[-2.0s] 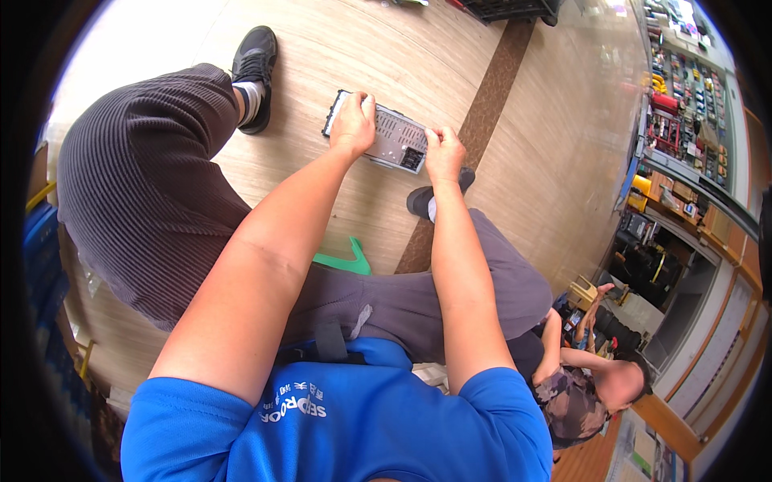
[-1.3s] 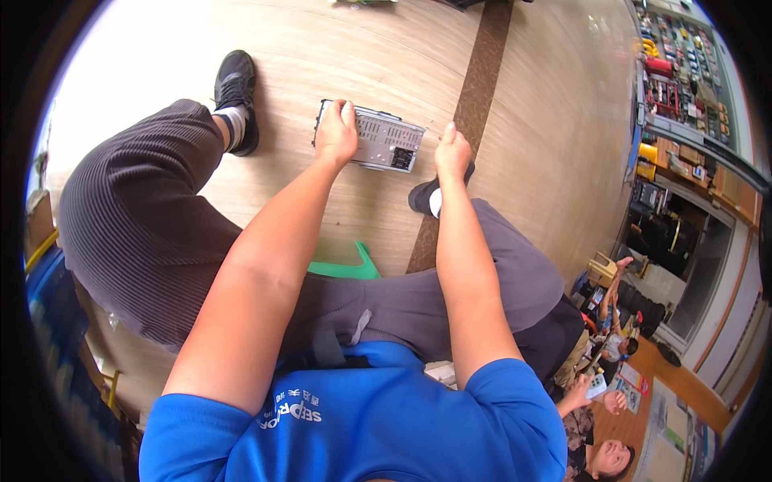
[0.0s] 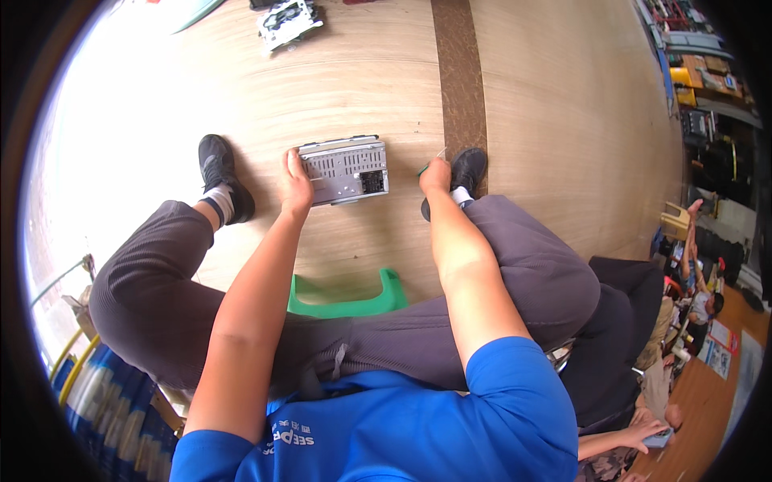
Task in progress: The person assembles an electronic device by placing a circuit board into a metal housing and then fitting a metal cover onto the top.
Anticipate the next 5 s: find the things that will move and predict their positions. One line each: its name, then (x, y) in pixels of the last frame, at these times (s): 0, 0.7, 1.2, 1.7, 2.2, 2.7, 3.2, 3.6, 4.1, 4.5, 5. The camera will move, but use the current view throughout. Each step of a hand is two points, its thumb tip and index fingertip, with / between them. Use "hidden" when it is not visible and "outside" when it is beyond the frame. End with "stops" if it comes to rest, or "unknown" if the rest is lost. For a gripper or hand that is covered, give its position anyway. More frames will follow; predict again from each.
small green-handled screwdriver: (431, 164) (412, 171) (434, 148) (443, 129) (395, 144) (390, 142) (381, 140) stops
right hand: (431, 167)/(430, 163) (405, 176)/(414, 166) (430, 155)/(433, 155) (425, 129)/(428, 118) (395, 149)/(396, 140) (393, 145)/(392, 136) (381, 149)/(382, 131) (385, 146)/(373, 125) (388, 146)/(378, 123) (392, 146)/(382, 122) (380, 146)/(374, 123)

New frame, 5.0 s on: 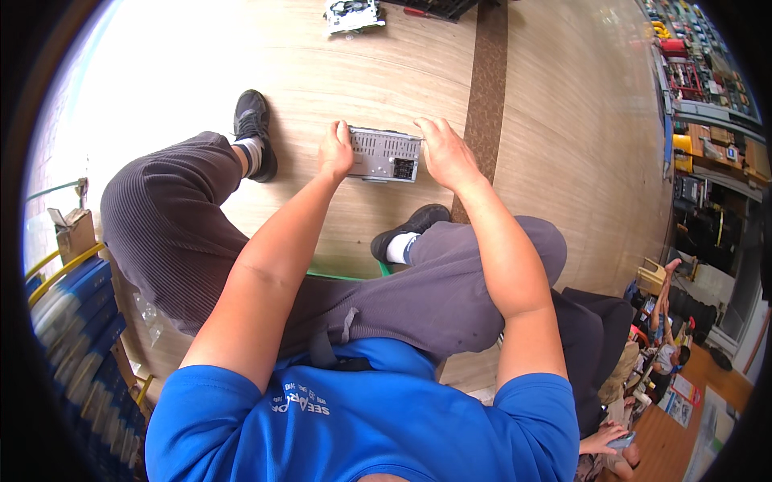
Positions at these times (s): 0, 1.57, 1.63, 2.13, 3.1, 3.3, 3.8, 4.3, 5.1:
right hand: (420, 138)/(420, 118) (424, 140)/(423, 119) (424, 139)/(423, 118) (424, 140)/(421, 123) (420, 146)/(424, 140) (417, 137)/(414, 128) (422, 143)/(419, 134) (415, 146)/(410, 126) (414, 143)/(414, 130)

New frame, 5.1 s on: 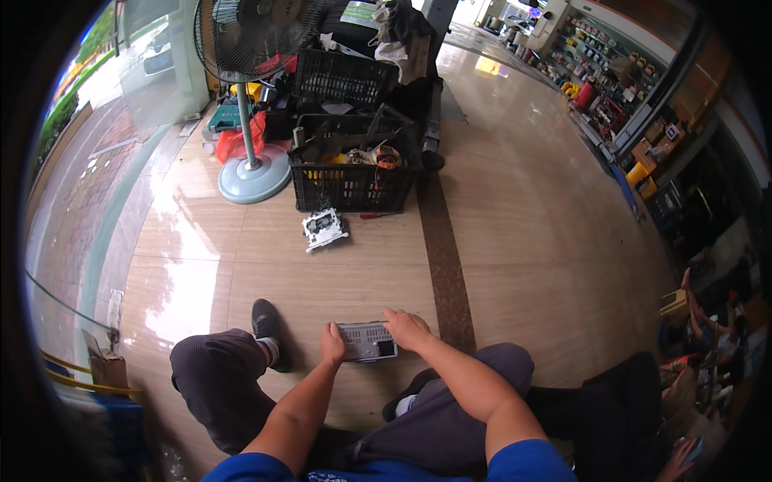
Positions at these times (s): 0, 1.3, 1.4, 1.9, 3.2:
small green-handled screwdriver: hidden hidden hidden (387, 321) (400, 297)
left hand: (334, 322)/(332, 322) (335, 321)/(334, 322) (334, 323)/(333, 324) (331, 320)/(330, 320) (332, 323)/(339, 336)
right hand: (389, 325)/(387, 315) (387, 326)/(382, 316) (391, 326)/(387, 316) (388, 322)/(381, 309) (398, 301)/(400, 296)

